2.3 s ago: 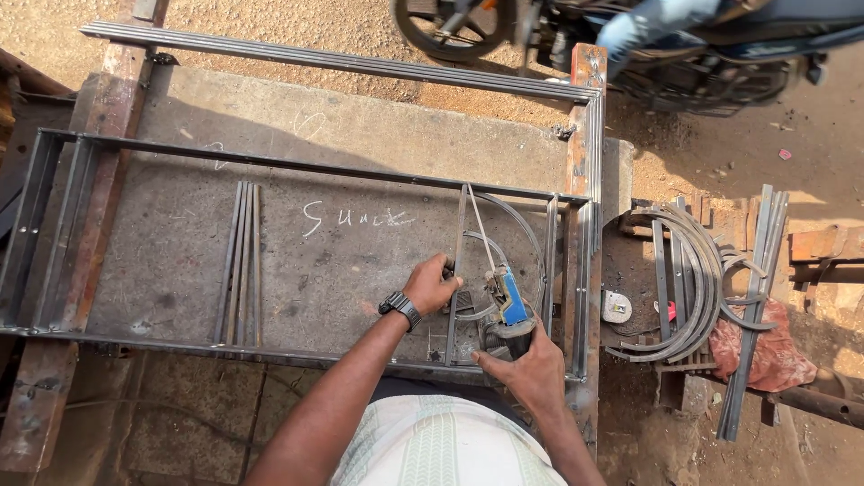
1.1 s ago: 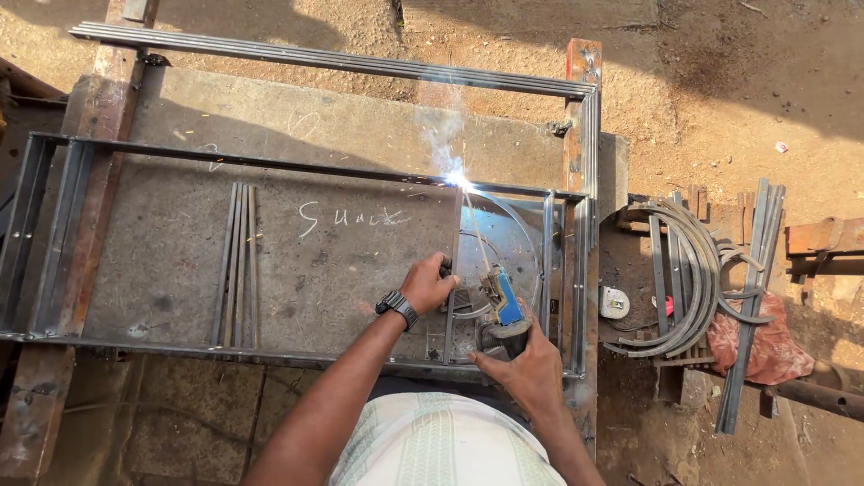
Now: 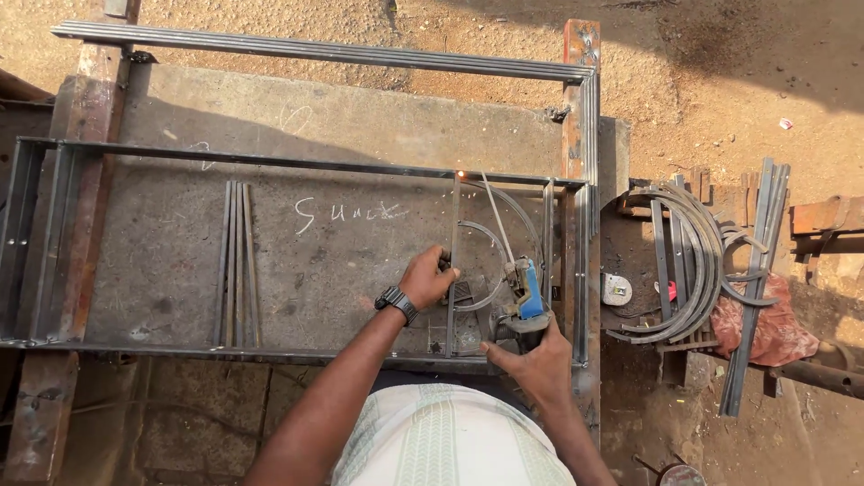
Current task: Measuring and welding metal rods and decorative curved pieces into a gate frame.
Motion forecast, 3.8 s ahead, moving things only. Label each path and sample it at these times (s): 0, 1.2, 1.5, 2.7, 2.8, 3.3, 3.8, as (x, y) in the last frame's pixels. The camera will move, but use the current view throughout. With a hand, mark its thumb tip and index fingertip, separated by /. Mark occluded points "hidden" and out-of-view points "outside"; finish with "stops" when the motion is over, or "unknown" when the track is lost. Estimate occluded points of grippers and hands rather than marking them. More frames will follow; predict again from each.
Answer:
blue welding electrode holder: (527, 297) outside outside outside outside outside outside
right hand: (482, 348)/(521, 318) outside outside outside stops

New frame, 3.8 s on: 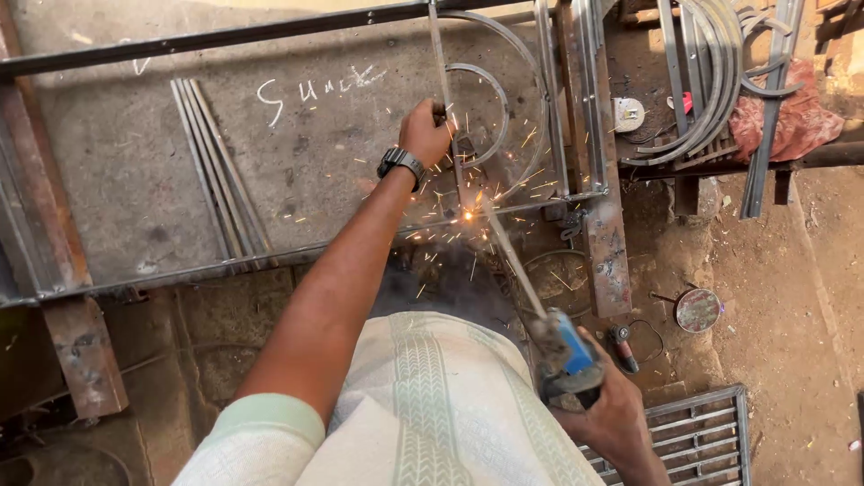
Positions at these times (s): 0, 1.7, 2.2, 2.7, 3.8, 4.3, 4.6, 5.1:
blue welding electrode holder: (568, 352) (640, 257) stops
large semicircular metal bar: hidden hidden (727, 87) (845, 37) (572, 90) (565, 91) stops
right hand: (537, 411)/(576, 334) (707, 157)/(713, 159) (735, 101)/(728, 101) (806, 111)/(791, 98) (544, 186)/(544, 182) (531, 185)/(543, 175) (531, 185)/(543, 175) (537, 163)/(539, 153)

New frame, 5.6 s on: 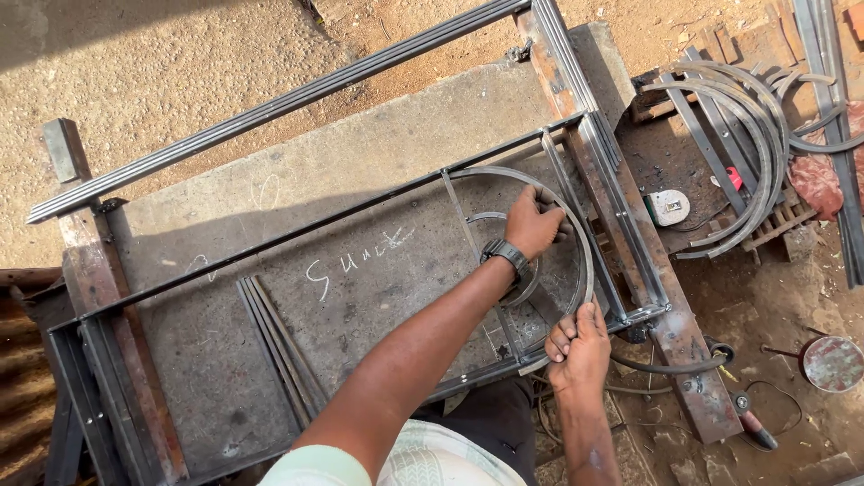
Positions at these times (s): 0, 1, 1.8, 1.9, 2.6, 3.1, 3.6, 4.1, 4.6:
large semicircular metal bar: (578, 227) (574, 222) (581, 223) (590, 222) (577, 221) (581, 219) (585, 215) stops
left hand: (558, 212)/(549, 205) (374, 199)/(369, 197) (369, 199)/(370, 194) (369, 199)/(369, 195) (370, 199)/(369, 194) (370, 200)/(369, 194) (378, 195)/(371, 189) (382, 197)/(376, 195) (381, 197)/(376, 196)
right hand: (591, 305)/(586, 285) (592, 308)/(580, 289) (594, 308)/(580, 288) (595, 308)/(582, 288) (591, 306)/(579, 287) (595, 300)/(582, 280) (599, 281)/(585, 265) (593, 281)/(588, 265) (574, 285)/(599, 268)

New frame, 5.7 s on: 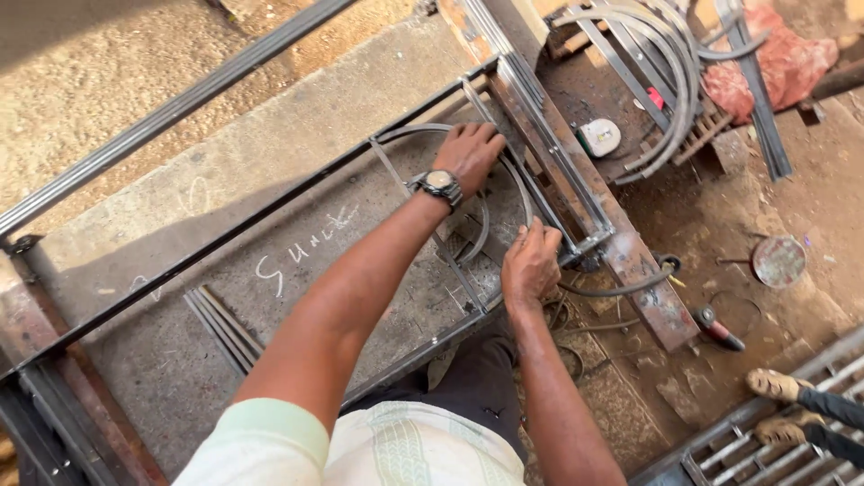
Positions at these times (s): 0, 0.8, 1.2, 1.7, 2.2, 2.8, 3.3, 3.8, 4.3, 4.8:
blue welding electrode holder: (668, 265) (668, 265) (668, 265) (668, 265) (668, 265) (668, 265) (668, 265) (668, 265) (660, 280) (643, 260)
large semicircular metal bar: (508, 162) (502, 164) (504, 163) (506, 169) (507, 169) (507, 167) (507, 166) (510, 168) (490, 165) (475, 168)
left hand: (491, 150)/(497, 142) (481, 149)/(480, 149) (477, 149)/(479, 147) (476, 149)/(476, 150) (473, 142)/(471, 143) (475, 146)/(474, 148) (478, 146)/(473, 148) (478, 143)/(473, 147) (463, 142)/(458, 147) (455, 153)/(452, 154)
right hand: (523, 229)/(537, 219) (522, 236)/(533, 228) (523, 236)/(535, 229) (524, 238)/(539, 230) (508, 288)/(526, 250) (496, 315)/(504, 291) (495, 314)/(505, 291) (614, 275)/(641, 259) (654, 244)/(645, 263) (639, 256)/(637, 259)

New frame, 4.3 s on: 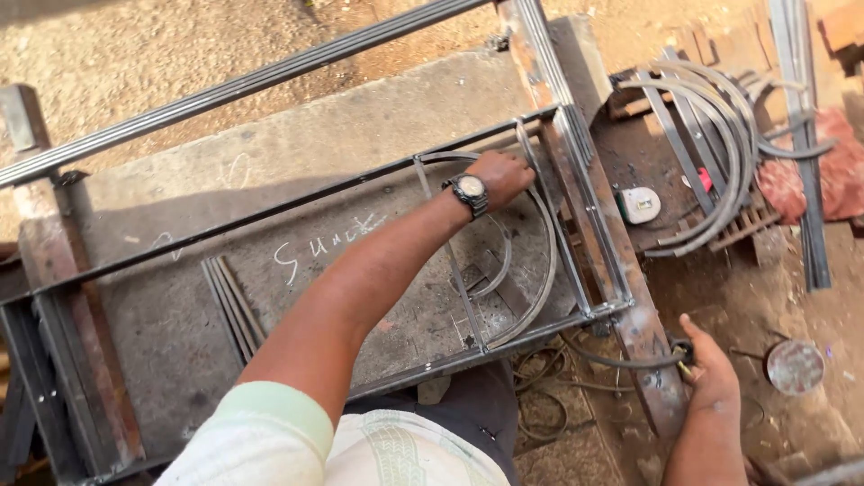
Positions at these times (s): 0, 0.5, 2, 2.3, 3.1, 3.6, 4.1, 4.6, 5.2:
blue welding electrode holder: (683, 352) (670, 328) outside outside outside outside outside stops
large semicircular metal bar: (539, 203) (523, 202) (547, 233) (546, 232) (547, 231) (551, 227) (547, 226) stops
right hand: (685, 315)/(671, 331) (667, 323)/(664, 325) outside outside outside outside outside outside outside

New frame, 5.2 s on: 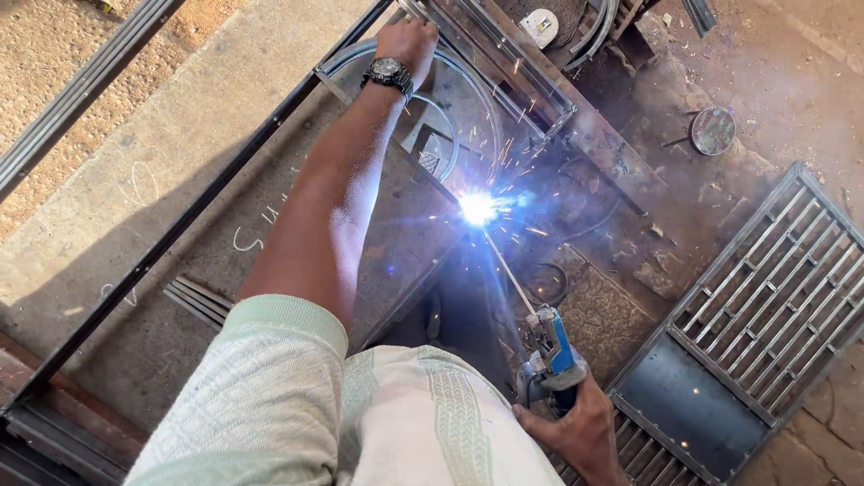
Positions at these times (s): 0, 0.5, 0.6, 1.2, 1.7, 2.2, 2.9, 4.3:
blue welding electrode holder: (556, 350) (555, 346) (556, 345) (560, 340) (555, 334) (568, 301) (549, 167) (540, 159)
left hand: (425, 40)/(425, 37) (425, 43)/(424, 35) (424, 38)/(423, 33) (420, 32)/(422, 29) (420, 25)/(420, 24) (417, 30)/(440, 6) (420, 38)/(440, 12) (424, 38)/(439, 14)
right hand: (518, 411)/(557, 362) (516, 406)/(557, 363) (517, 406)/(556, 362) (517, 397)/(557, 361) (513, 392)/(554, 348) (512, 350)/(556, 320) (500, 233)/(550, 197) (496, 224)/(541, 186)

